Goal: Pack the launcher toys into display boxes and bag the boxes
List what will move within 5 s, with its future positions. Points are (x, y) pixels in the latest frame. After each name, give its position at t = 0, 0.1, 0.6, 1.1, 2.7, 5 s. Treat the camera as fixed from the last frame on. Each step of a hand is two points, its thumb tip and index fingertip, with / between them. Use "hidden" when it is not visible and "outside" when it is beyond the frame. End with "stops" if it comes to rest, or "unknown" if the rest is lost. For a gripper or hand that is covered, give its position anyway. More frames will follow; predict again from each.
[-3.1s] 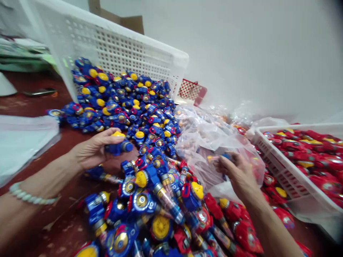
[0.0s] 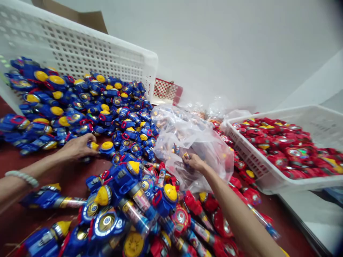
blue launcher head with yellow top: hidden (82, 146) (35, 211) outside hidden hidden
clear tube handle with blue cap: (187, 156) (188, 161) (113, 246) outside hidden hidden
right hand: (181, 156)/(184, 155) (184, 159)/(186, 159) outside/(119, 229) outside (184, 164)/(186, 164) unknown

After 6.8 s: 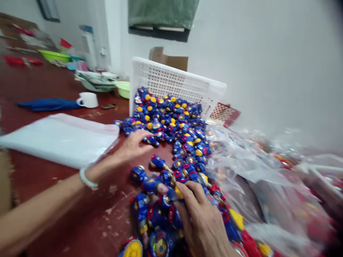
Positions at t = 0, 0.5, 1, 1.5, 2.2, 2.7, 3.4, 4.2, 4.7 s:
blue launcher head with yellow top: hidden hidden hidden (143, 146) (149, 164) (158, 170) (134, 191) (135, 193) (137, 200)
blue launcher head with yellow top: hidden hidden (141, 146) (128, 150) (129, 168) (138, 195) (121, 227) (122, 233) (121, 244)
clear tube handle with blue cap: hidden hidden hidden (216, 204) (151, 192) (167, 186) (173, 195) (172, 204) (172, 213)
left hand: (149, 146)/(150, 136) (142, 134)/(146, 127) (141, 152)/(143, 140) (129, 161)/(137, 151) (125, 152)/(144, 154) (137, 178)/(147, 173) (133, 201)/(147, 183) (143, 214)/(147, 209) (147, 222)/(147, 213)

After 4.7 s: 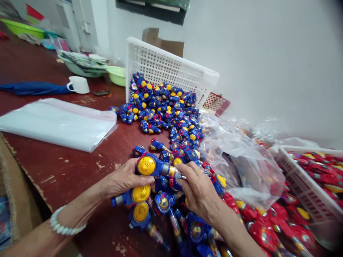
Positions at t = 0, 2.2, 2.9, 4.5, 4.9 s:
blue launcher head with yellow top: (139, 194) (153, 155) (158, 165) hidden hidden
blue launcher head with yellow top: hidden hidden hidden (144, 127) (149, 140)
left hand: (158, 179)/(156, 176) (160, 156)/(159, 149) (172, 160)/(164, 154) (154, 131)/(149, 127) unknown

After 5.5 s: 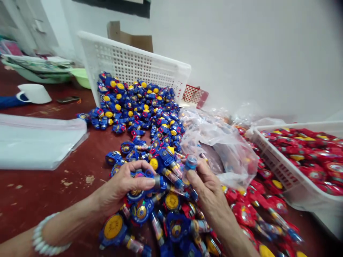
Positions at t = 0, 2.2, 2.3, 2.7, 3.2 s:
blue launcher head with yellow top: (140, 183) (140, 156) (140, 156) (140, 156) hidden
clear tube handle with blue cap: (190, 168) (147, 169) (147, 169) (147, 169) hidden
blue launcher head with yellow top: hidden hidden hidden (139, 130) (136, 157)
left hand: (157, 181)/(153, 175) (146, 143)/(150, 131) unknown
right hand: (190, 170)/(184, 166) (180, 179)/(175, 165) (207, 160)/(203, 154) (202, 155)/(203, 153) (215, 157)/(219, 158)

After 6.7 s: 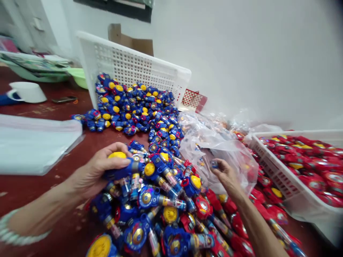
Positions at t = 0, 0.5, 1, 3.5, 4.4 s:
blue launcher head with yellow top: (119, 163) (136, 187) (134, 193) (134, 198) hidden
clear tube handle with blue cap: (215, 165) (174, 197) (173, 206) (163, 185) hidden
blue launcher head with yellow top: hidden hidden hidden (120, 158) (131, 194)
clear tube handle with blue cap: hidden hidden hidden (199, 174) (169, 200)
left hand: (132, 161)/(127, 156) (150, 183)/(144, 176) (150, 198)/(144, 191) (127, 149)/(129, 145) (145, 195)/(147, 180)
right hand: (210, 166)/(211, 162) (166, 200)/(170, 189) (164, 205)/(164, 202) (194, 175)/(201, 170) (163, 204)/(162, 195)

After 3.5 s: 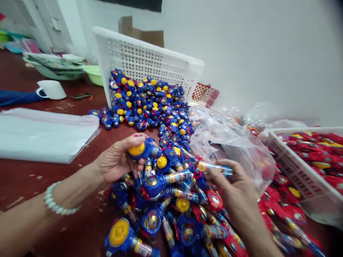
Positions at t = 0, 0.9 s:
blue launcher head with yellow top: (139, 149) (152, 182)
clear tube handle with blue cap: (214, 168) (186, 190)
left hand: (145, 141)/(146, 138) (165, 184)/(166, 171)
right hand: (210, 168)/(216, 164) (182, 193)/(178, 185)

